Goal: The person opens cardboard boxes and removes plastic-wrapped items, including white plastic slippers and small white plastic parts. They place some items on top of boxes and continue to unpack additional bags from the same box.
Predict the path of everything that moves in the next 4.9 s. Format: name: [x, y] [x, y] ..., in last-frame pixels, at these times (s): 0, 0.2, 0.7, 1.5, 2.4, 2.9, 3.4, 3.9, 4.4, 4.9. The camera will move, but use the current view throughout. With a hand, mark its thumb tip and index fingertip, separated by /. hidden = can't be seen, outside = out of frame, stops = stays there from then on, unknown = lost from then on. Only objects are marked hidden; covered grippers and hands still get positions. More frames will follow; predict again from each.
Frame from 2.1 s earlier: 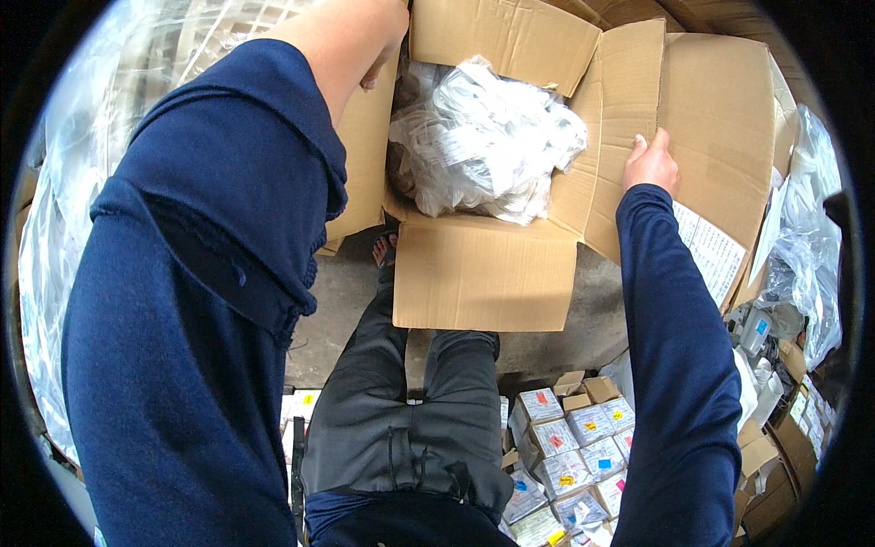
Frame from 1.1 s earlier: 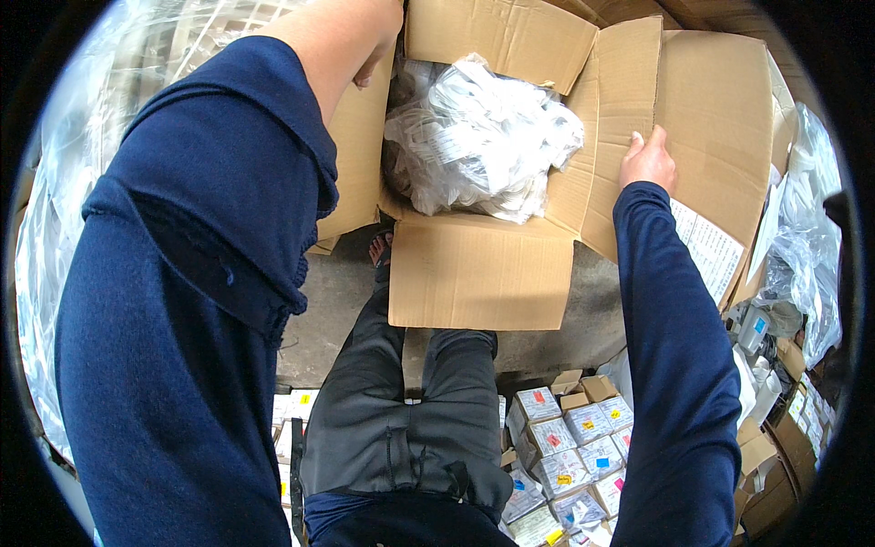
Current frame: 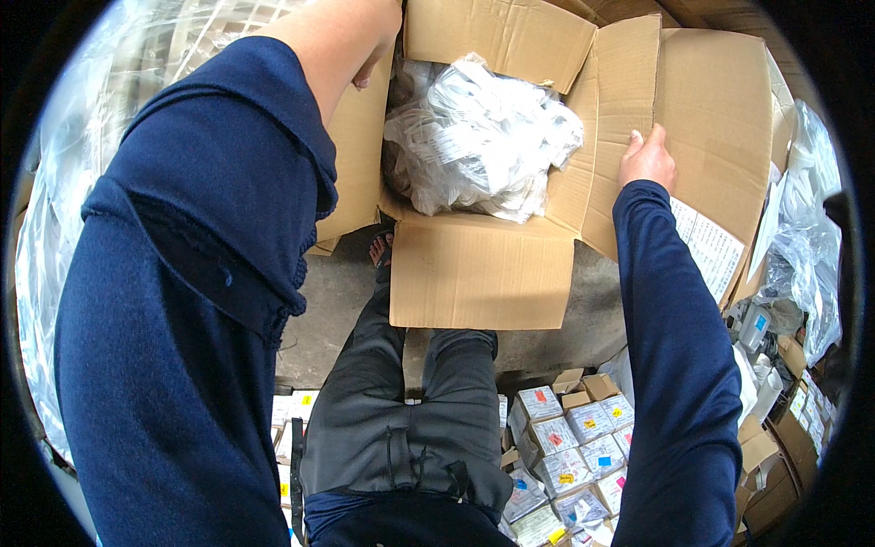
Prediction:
small cardboard box: [479, 163] [479, 163] [479, 163] [482, 162] [524, 132] stops
clear bag of black items: hidden hidden hidden hidden [794, 279] [790, 257] [807, 302] [812, 329] [812, 361] hidden
clear bag of white pieces: hidden hidden hidden hidden [828, 186] [828, 186] [828, 186] [823, 184] hidden [546, 164]
left hand: [344, 104]/[356, 41] [344, 104]/[356, 41] [345, 102]/[354, 41] [349, 93]/[354, 36] [473, 373]/[464, 354] [742, 247]/[749, 214] [751, 185]/[739, 158] unknown

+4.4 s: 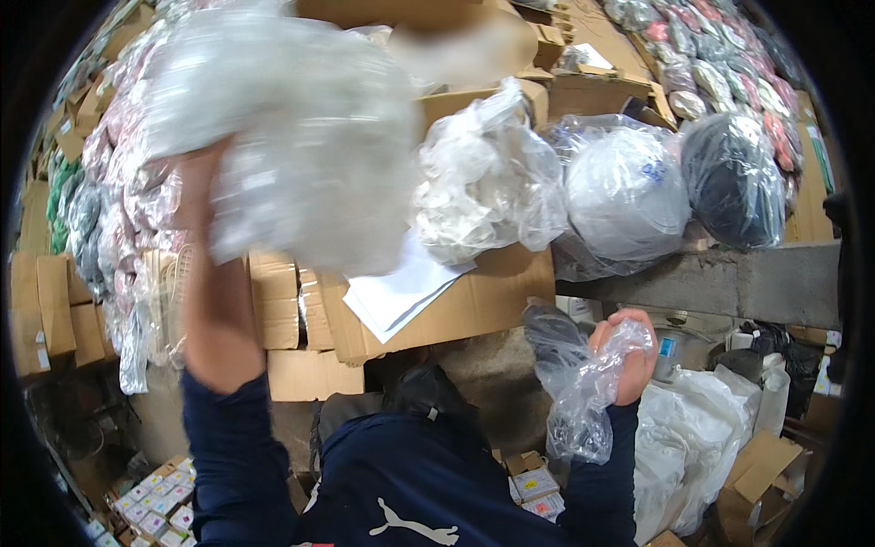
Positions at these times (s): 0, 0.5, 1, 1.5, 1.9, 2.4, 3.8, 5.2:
clear bag of black items: [577, 380] [340, 379] [282, 360] [338, 408] [264, 388] [322, 325] [302, 275] [302, 275]
clear bag of white pieces: [287, 137] [247, 319] [240, 319] [277, 420] [292, 403] [285, 336] [240, 322] [240, 322]
knotted clear bag of white pieces: [481, 178] [481, 178] [481, 178] [481, 178] [481, 178] [481, 178] [475, 185] [236, 247]
left hand: [249, 146]/[221, 115] [240, 314]/[228, 299] [228, 325]/[222, 313] [284, 425]/[282, 420] [282, 403]/[283, 386] [277, 337]/[281, 327] [270, 351]/[265, 336] [235, 278]/[233, 273]
right hand: [630, 340]/[613, 320] [373, 352]/[362, 311] [287, 369]/[279, 360] [319, 395]/[326, 386] [284, 408]/[274, 396] [326, 320]/[330, 308] [489, 174]/[515, 163] [429, 302]/[407, 240]

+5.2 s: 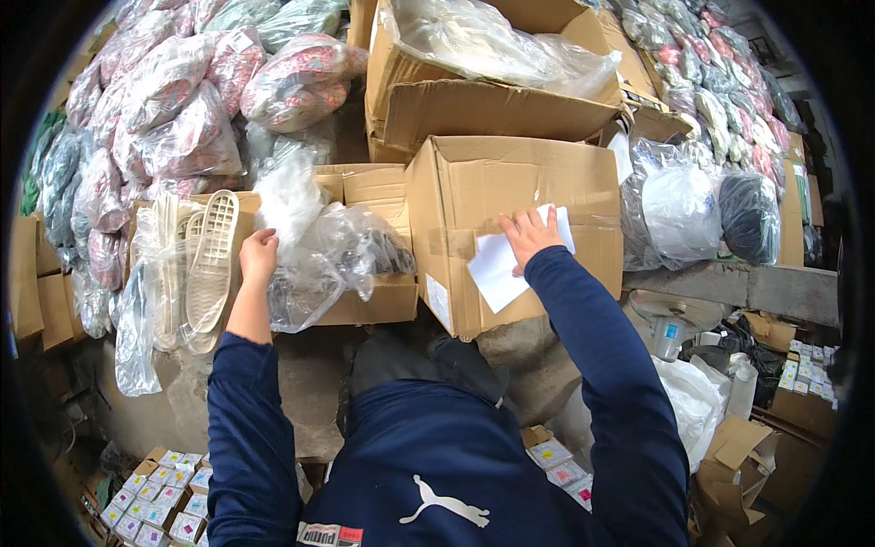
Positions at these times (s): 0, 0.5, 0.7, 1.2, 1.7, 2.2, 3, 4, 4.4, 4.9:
large taped cardboard box: [513, 226] [513, 226] [513, 226] [513, 226] [513, 226] [513, 226] [513, 226] [510, 206] stops
white paper sheets: [517, 260] [517, 281] [524, 279] [399, 286] [299, 260] stops
strip of clear packing tape: [526, 223] [526, 223] [526, 223] [526, 223] [526, 223] [526, 223] [526, 223] [526, 223] [526, 223] [481, 217]
left hand: [275, 239]/[269, 233] [404, 313]/[405, 305] [428, 326]/[426, 315] [373, 296]/[364, 276] [323, 356]/[324, 363] [353, 402]/[347, 383] [443, 407]/[435, 392] [466, 324]/[448, 307] [470, 277]/[428, 256] [487, 275]/[455, 252]
right hand: [519, 277]/[506, 217] [527, 294]/[536, 235] [529, 294]/[545, 261] [387, 295]/[392, 275] [487, 374]/[495, 378] [494, 379]/[497, 380] [557, 303]/[558, 301] [516, 263]/[517, 224] [451, 233]/[453, 206] [474, 226]/[483, 223]

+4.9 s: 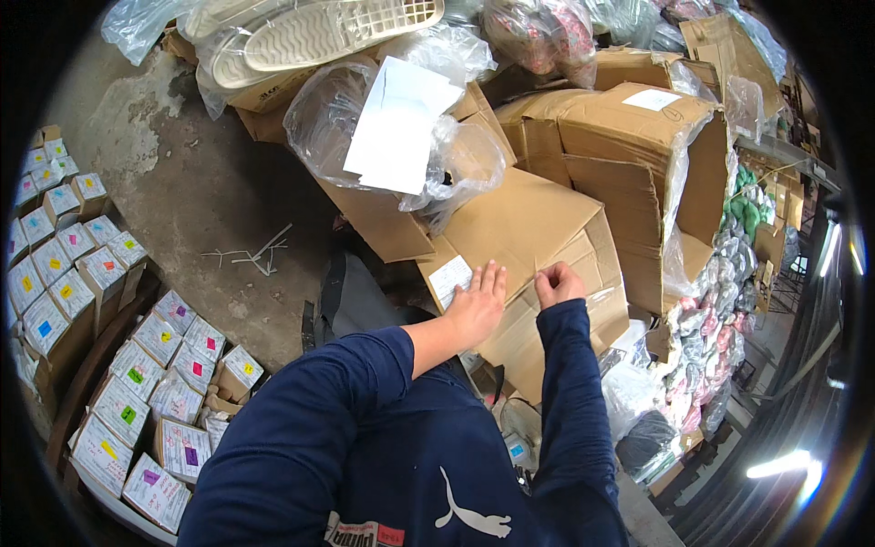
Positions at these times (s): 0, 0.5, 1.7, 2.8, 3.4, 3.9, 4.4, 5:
large taped cardboard box: [533, 273] [535, 273] [546, 281] [534, 295] [540, 296] [539, 291] [542, 294] [545, 297]
strip of clear packing tape: [541, 271] [525, 282] [509, 267] [624, 362] [547, 300] [564, 326] [556, 336] [566, 366]
left hand: [499, 307]/[497, 268] [500, 311]/[498, 269] [481, 265]/[487, 258] [671, 317]/[678, 307] [476, 334]/[508, 334] [484, 307]/[519, 313] [480, 318]/[519, 313] [486, 334]/[522, 314]
right hand: [538, 274]/[542, 278] [522, 285]/[530, 287] [521, 250]/[530, 258] [491, 347]/[511, 335] [533, 316]/[530, 318] [531, 332]/[522, 336] [511, 342]/[506, 340] [510, 386]/[501, 376]

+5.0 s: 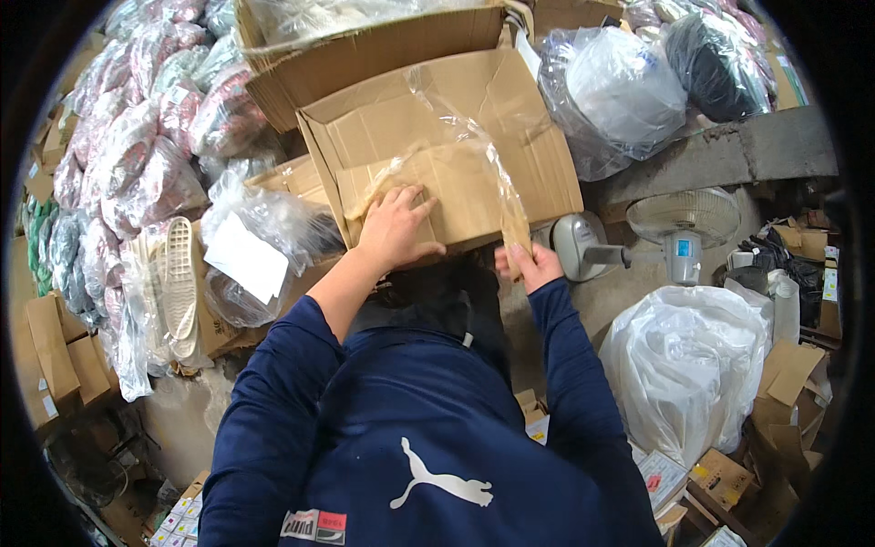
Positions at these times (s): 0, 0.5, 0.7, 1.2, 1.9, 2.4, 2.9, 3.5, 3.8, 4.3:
large taped cardboard box: [440, 157] [443, 153] [455, 176] [455, 202] [453, 194] [441, 175] [471, 179] [442, 194] [457, 191] [419, 192]
strip of clear packing tape: [489, 164] [506, 29] [472, 44] stops
labelled bag of white plastic parts: hidden [447, 200] [447, 200] [447, 200] [447, 200] [447, 200] [447, 200] [447, 200] [447, 200] [430, 157]
left hand: [433, 244]/[431, 195] [464, 279]/[445, 263] [505, 329]/[469, 307] [506, 370]/[510, 321] [402, 170]/[404, 168] [400, 26]/[392, 50] outside/[368, 0] [441, 203]/[418, 206] [482, 264]/[457, 254] [365, 304]/[345, 260]
right hand: [510, 239]/[501, 243] outside [475, 76]/[494, 79] [523, 237]/[533, 231] [452, 244]/[481, 201] [514, 148]/[526, 140] [595, 106]/[590, 104] [490, 215]/[499, 208] [518, 131]/[523, 132] [460, 137]/[467, 138]

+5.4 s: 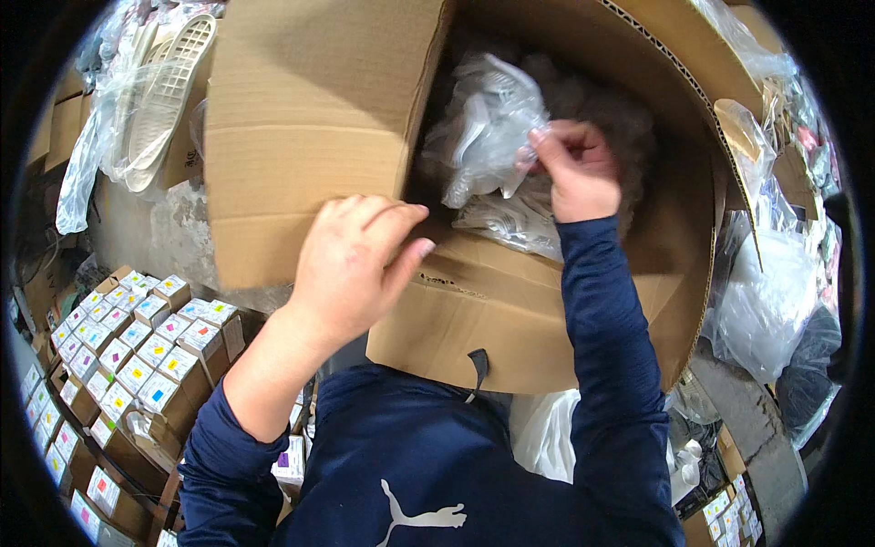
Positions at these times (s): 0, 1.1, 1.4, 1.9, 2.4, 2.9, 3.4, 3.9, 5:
labelled bag of white plastic parts: [485, 126] [581, 179] [572, 185] [608, 176] [599, 180] [582, 204] [591, 216] [599, 206] [600, 231]
left hand: [419, 246]/[419, 215] [525, 265]/[529, 261] [528, 270]/[522, 259] [556, 183]/[554, 156] [546, 215]/[549, 197] [558, 241]/[566, 221] [573, 260]/[564, 243] [547, 233]/[542, 231] [568, 213]/[567, 208]
right hand: [538, 136]/[548, 139] [624, 193]/[662, 176] [613, 203]/[631, 191] [602, 210]/[616, 183] [602, 239]/[610, 249] [589, 249]/[586, 257] [580, 257]/[574, 260] [558, 258]/[562, 261] [548, 239]/[554, 241]

